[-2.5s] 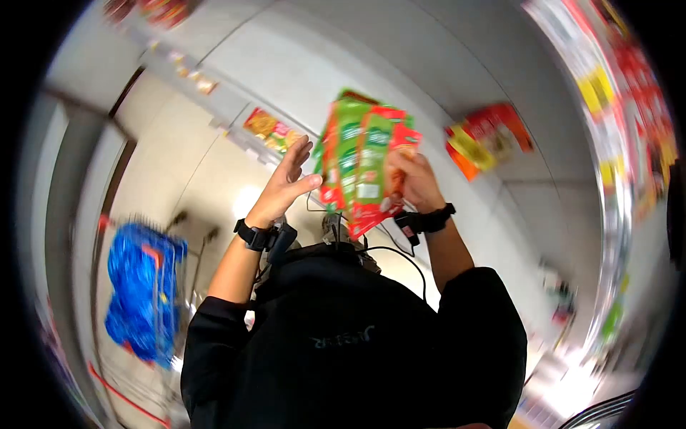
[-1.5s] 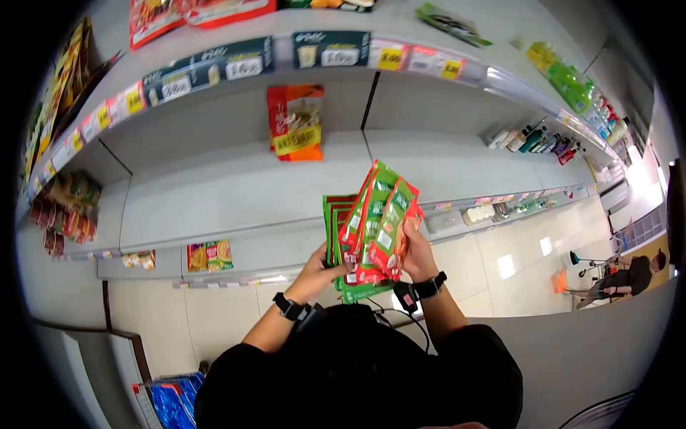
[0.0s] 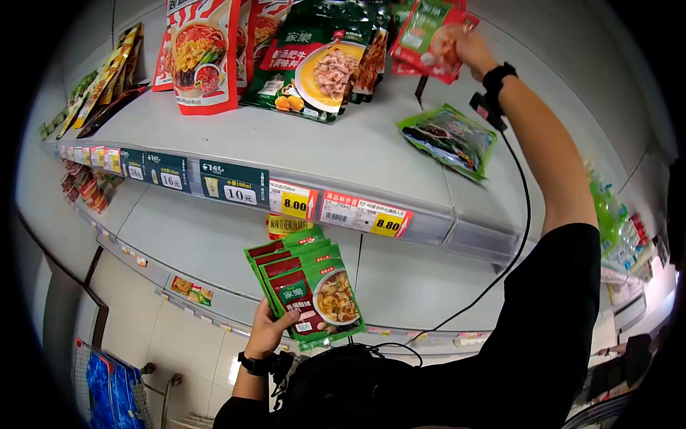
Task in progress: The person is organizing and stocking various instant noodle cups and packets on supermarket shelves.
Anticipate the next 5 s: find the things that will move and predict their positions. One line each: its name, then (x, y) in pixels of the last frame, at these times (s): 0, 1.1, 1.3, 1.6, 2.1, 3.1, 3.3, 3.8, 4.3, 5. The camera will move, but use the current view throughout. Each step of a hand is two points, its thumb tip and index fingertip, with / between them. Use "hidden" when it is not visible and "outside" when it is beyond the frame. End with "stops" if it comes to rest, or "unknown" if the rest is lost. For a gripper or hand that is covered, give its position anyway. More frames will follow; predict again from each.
stack of red and light green seasoning packets: (432, 39) (342, 80) stops
stack of green and maroon soup packets: (308, 290) (301, 290) (306, 290) (310, 290) (315, 290) (313, 288) (325, 267) (463, 117) (411, 83) (398, 90)
lime green pouch with dark contents: (449, 139) (449, 139) (454, 147) (445, 145) (532, 184) (423, 163) stops
left hand: (296, 311)/(289, 287) (290, 305)/(285, 283) (294, 304)/(291, 281) (297, 304)/(296, 281) (297, 297)/(301, 273) (279, 289)/(300, 262) (255, 264)/(271, 248) (259, 264)/(274, 254) (252, 260)/(259, 252) (251, 262)/(256, 258)
right hand: (448, 31)/(445, 49) (472, 115)/(496, 119) (476, 136)/(493, 148) (486, 138)/(501, 146) (584, 158)/(592, 166) (327, 302)/(334, 291) (341, 289)/(352, 282) (531, 101)/(535, 103) (426, 74)/(434, 83) (395, 67)/(422, 65)

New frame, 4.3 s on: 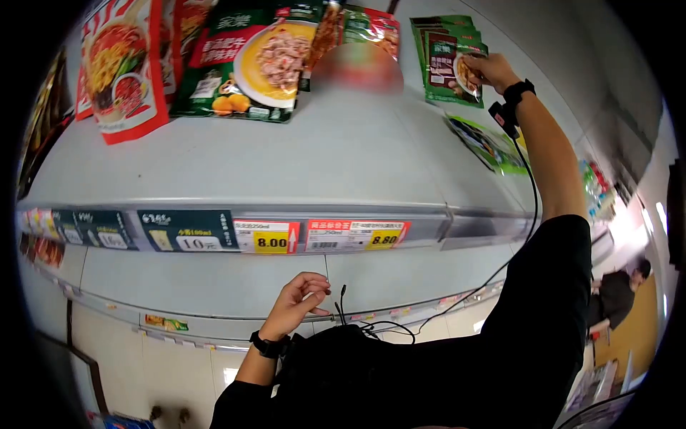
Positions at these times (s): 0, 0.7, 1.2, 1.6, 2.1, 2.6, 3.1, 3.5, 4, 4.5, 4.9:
stack of green and maroon soup packets: (450, 61) (423, 66) (423, 66) (423, 66) (423, 66) (423, 66) (423, 66) (423, 66) hidden hidden hidden
orange, red and yellow fish seasoning pouches: (331, 247) (331, 247) (331, 247) (331, 247) (234, 223) (205, 251) (100, 363) hidden hidden hidden (80, 63)
left hand: (322, 292)/(326, 278) (316, 293)/(317, 286) (297, 308)/(297, 299) (201, 354)/(202, 348) (178, 373)/(176, 369) (163, 362)/(163, 357) (114, 378)/(113, 370) (108, 378)/(105, 357) (72, 332)/(76, 324) (59, 306)/(63, 301) (59, 278)/(63, 272)
right hand: (464, 53)/(467, 61) (460, 48)/(466, 45) (441, 305)/(431, 287) (287, 229)/(291, 222) (249, 201)/(255, 194) (232, 224)/(237, 211) (148, 323)/(147, 309) (101, 332)/(100, 316) unknown

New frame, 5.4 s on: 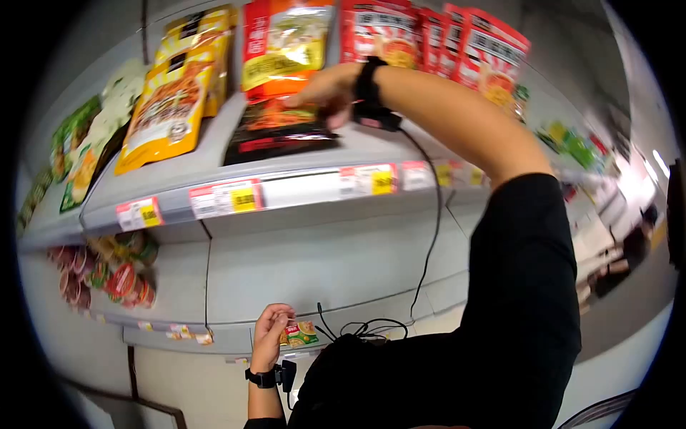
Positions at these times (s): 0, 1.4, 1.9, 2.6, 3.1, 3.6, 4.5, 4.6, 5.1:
black and red seasoning packet: (279, 129) (331, 37) (317, 50) (296, 94) (276, 87) stops
left hand: (285, 314)/(289, 306) (317, 341)/(320, 332) (299, 342)/(302, 334) (285, 354)/(286, 344) (284, 369)/(287, 360) (316, 344)/(322, 339) (363, 338)/(366, 336) (366, 338)/(368, 336) (305, 381)/(308, 377)
right hand: (281, 105)/(305, 116) outside (352, 26)/(352, 31) (327, 73)/(338, 74) (330, 67)/(340, 67) (436, 274)/(441, 259) (448, 291)/(444, 289) (448, 290)/(444, 288) (404, 317)/(403, 312)

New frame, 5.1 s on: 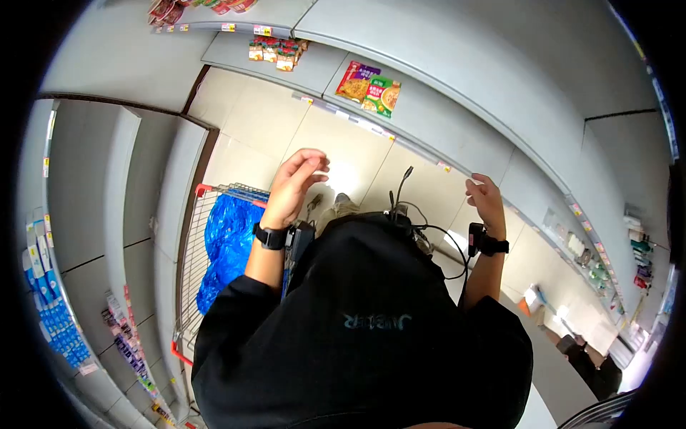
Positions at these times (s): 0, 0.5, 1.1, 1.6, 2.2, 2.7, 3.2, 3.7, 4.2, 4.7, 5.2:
green packet with yellow soup picture: (382, 97) (382, 97) (382, 97) (382, 97) (382, 97) (382, 97) (382, 97) (395, 93) (388, 83) (372, 80) (371, 82)
red and purple seasoning packet: (357, 82) (357, 82) (357, 82) (357, 82) (357, 82) (357, 82) (357, 82) (357, 82) (357, 82) (357, 82) (359, 65)
left hand: (315, 157)/(323, 155) (246, 135)/(254, 132) (314, 114)/(324, 116) (375, 135)/(382, 137) (289, 135)/(299, 132) (245, 125)/(252, 123) (274, 136)/(280, 138) (289, 132)/(296, 138) (290, 133)/(296, 138) (290, 140)/(297, 144) (264, 155)/(272, 156)
right hand: (468, 179)/(471, 174) (425, 147)/(436, 138) (474, 174)/(482, 165) (492, 183)/(496, 174) (445, 150)/(451, 144) (385, 105)/(388, 107) (391, 90)/(394, 94) (389, 99)/(395, 103) (391, 88)/(392, 87) (382, 96)/(376, 86) (382, 89)/(382, 87)

